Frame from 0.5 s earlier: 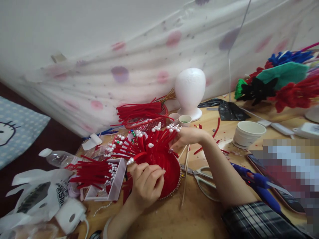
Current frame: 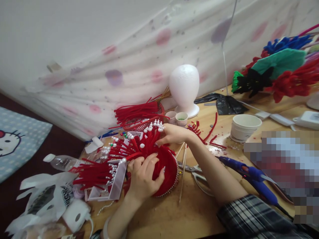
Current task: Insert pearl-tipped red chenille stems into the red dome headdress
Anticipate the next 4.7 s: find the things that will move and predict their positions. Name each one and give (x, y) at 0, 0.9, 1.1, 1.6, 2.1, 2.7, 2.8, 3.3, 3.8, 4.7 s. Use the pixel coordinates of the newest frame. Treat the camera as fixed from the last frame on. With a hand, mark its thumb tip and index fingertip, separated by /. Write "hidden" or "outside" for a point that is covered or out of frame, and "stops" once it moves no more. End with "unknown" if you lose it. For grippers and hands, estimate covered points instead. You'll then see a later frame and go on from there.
red dome headdress: (165, 171) (163, 174) (163, 173) (160, 173) (152, 176) stops
left hand: (160, 167)/(159, 161) (153, 146)/(150, 135) (151, 139)/(152, 133) (150, 139)/(150, 136) (153, 140)/(156, 135) (154, 140)/(158, 142) (154, 140)/(158, 143) (155, 139)/(155, 143) (153, 140)/(150, 147) (150, 141)/(144, 149)
right hand: (157, 145)/(155, 144) (157, 143)/(159, 144) (157, 143)/(157, 143) (155, 143)/(157, 146) (156, 136)/(159, 135) (158, 135)/(158, 133) (158, 135)/(159, 132) (157, 138)/(159, 137) (157, 152)/(158, 149) (153, 145)/(152, 144)

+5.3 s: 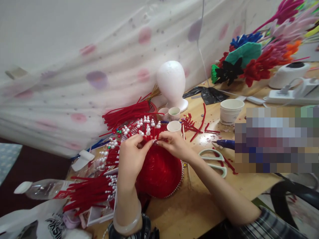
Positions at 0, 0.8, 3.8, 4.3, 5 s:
bunch of pearl-tipped red chenille stems: (151, 130) (146, 131) (142, 129) stops
blue hot glue gun: (242, 148) (242, 148) (249, 150) (225, 149) (181, 146)
left hand: (152, 140)/(146, 149) (153, 139)/(154, 141) (148, 136)/(144, 145) stops
right hand: (157, 143)/(154, 145) (166, 159)/(159, 154) (241, 154)/(242, 152) unknown

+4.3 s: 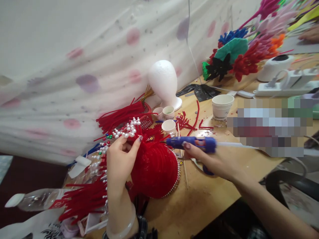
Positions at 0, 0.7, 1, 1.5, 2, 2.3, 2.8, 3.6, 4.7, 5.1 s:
blue hot glue gun: (215, 144) (173, 145) (173, 144) (173, 141) (175, 141) (212, 142) (224, 142) (244, 144) stops

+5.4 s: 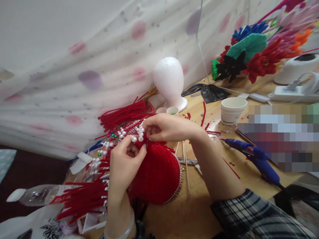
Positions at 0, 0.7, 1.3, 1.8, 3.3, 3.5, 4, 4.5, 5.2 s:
red dome headdress: (157, 174) (152, 179) (153, 190) (154, 189) (145, 192) (146, 191) (146, 192) stops
wooden stick: (186, 166) (186, 166) (186, 166) (188, 166) (159, 191) (161, 191) (163, 194) (164, 199) (167, 194)
left hand: (144, 145)/(141, 142) (145, 144)/(143, 144) (142, 144)/(140, 148) (141, 145)/(139, 146) (143, 145)/(142, 148) (142, 144)/(140, 148) (143, 145)/(141, 150) stops
right hand: (153, 137)/(146, 140) (147, 138)/(144, 139) (194, 151)/(196, 154) (198, 189)/(193, 195) (153, 217)/(146, 215) (156, 214)/(153, 216) (158, 218)/(157, 223) (159, 219)/(160, 226) (163, 217)/(163, 225)

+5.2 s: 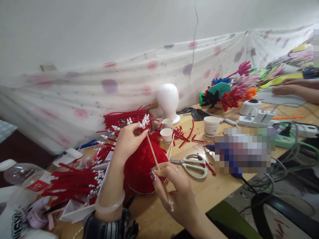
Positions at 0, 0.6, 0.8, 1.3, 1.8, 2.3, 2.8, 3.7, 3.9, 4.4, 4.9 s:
wooden stick: (159, 170) (158, 172) (156, 171) (154, 173) (154, 172) (159, 173) (158, 173) hidden hidden (176, 154) (176, 154)
left hand: (147, 131)/(145, 134) (145, 129)/(141, 133) (145, 128)/(143, 130) (145, 128)/(142, 131) (146, 129)/(144, 129) (145, 129)/(143, 130) (145, 129)/(144, 128) (145, 128)/(142, 131) (145, 128)/(141, 131) (145, 128)/(142, 131) (145, 126)/(144, 126)
right hand: (155, 177)/(155, 182) (155, 179)/(155, 184) (154, 178)/(154, 183) (152, 180)/(151, 186) (152, 180)/(151, 185) (154, 180)/(155, 185) (153, 182)/(156, 184) (178, 157)/(184, 148) (169, 145)/(169, 144) (149, 134)/(154, 133) (153, 136)/(152, 137)

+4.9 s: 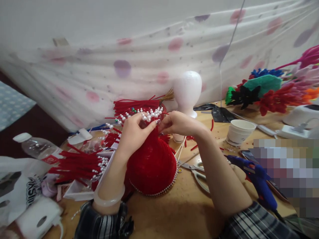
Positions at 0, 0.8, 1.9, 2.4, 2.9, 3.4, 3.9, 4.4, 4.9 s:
bunch of pearl-tipped red chenille stems: (153, 118) (159, 120) (161, 121) (161, 121) (161, 121) (161, 121) (160, 121) (160, 121) (161, 118)
left hand: (155, 122)/(153, 121) (151, 133)/(155, 130) (149, 136)/(152, 135) (150, 136)/(152, 136) (151, 135)/(154, 135) (150, 135)/(153, 136) (150, 135)/(153, 136) (152, 135)/(154, 134) (157, 131)/(158, 132)
right hand: (162, 133)/(161, 135) (163, 135)/(161, 136) (163, 135)/(159, 133) (163, 135)/(157, 133) (163, 135)/(156, 132) (163, 135)/(157, 132) (163, 134)/(159, 132) (163, 136)/(159, 134) (162, 127)/(164, 132)

